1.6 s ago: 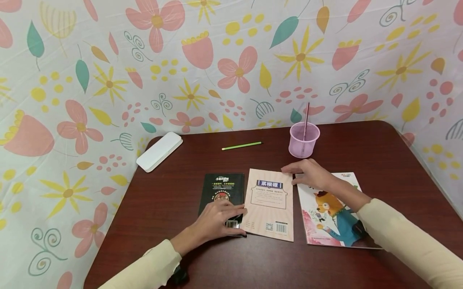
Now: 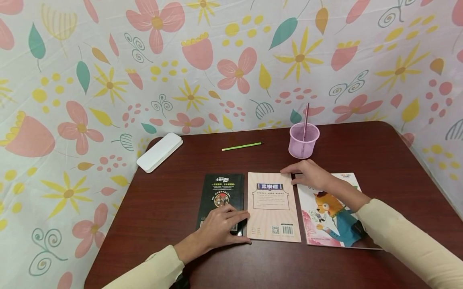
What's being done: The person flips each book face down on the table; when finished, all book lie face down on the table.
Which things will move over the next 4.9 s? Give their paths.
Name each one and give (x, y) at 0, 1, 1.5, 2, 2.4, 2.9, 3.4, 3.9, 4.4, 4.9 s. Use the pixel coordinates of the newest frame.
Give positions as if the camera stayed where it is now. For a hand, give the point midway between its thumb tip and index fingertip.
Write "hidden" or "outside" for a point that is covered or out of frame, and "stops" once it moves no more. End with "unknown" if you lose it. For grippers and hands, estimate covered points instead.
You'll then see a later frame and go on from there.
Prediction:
left hand: (258, 228) (257, 225) (252, 203) (266, 186) (287, 190) (308, 212) (316, 222) (319, 225) (319, 224) (323, 222)
right hand: (293, 178) (294, 175) (307, 172) (328, 173) (344, 173) (352, 174) (358, 177) stops

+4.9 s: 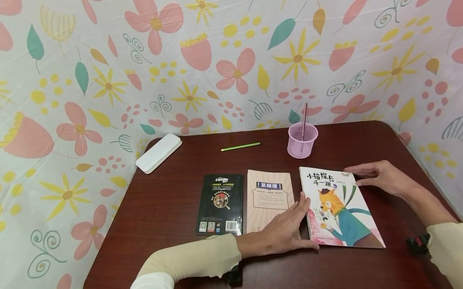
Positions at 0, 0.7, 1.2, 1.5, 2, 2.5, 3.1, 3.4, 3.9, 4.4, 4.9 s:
white picture book with cartoon cat cover: (339, 206) (340, 205) (341, 206) (340, 206) (338, 202) (335, 192) (336, 180) (337, 177) (342, 172) (351, 169) (353, 179)
left hand: (322, 221) (323, 217) (321, 220) (320, 220) (319, 220) (317, 212) (314, 207) (313, 206) (312, 205) (314, 206) (313, 210)
right hand: (358, 177) (357, 177) (356, 177) (357, 179) (359, 176) (367, 169) (374, 156) (378, 151) (382, 142) (388, 136) (380, 140)

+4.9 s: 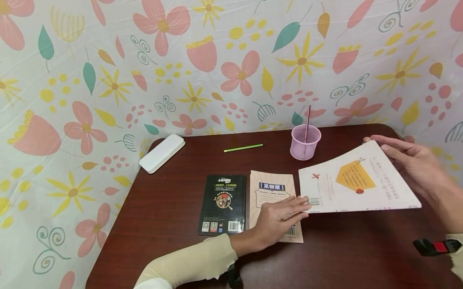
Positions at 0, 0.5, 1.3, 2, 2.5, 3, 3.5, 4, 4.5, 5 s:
white picture book with cartoon cat cover: (356, 181) (352, 188) (348, 192) (346, 198) (346, 201) stops
left hand: (316, 211) (320, 222) (329, 229) (330, 232) (333, 236) (334, 239) (336, 237) (325, 216) (314, 194) (315, 194)
right hand: (383, 142) (372, 151) (367, 155) (365, 161) (360, 164) (357, 163) (354, 166) (367, 178) (385, 195) (391, 203)

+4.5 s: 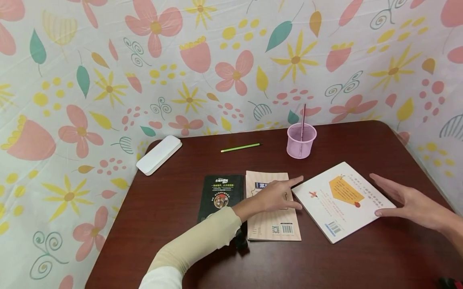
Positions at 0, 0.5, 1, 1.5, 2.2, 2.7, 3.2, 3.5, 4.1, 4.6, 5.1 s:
left hand: (310, 192) (311, 192) (312, 191) (313, 195) (317, 205) (319, 217) (321, 223) (322, 227) (322, 229) stops
right hand: (381, 191) (387, 200) (385, 199) (388, 198) (389, 192) (384, 186) (376, 182) (371, 180) (366, 178) (362, 176) (361, 175)

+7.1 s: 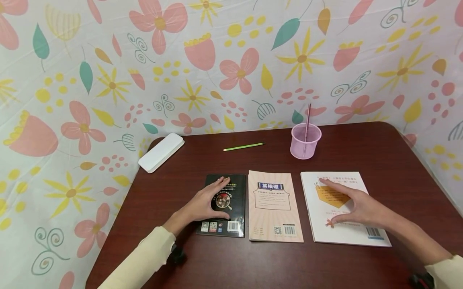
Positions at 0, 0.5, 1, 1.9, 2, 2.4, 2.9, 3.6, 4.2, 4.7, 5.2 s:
right hand: (331, 201) (330, 204) (325, 204) (322, 205) (322, 205) (322, 204) (323, 204) (324, 204) (329, 204) stops

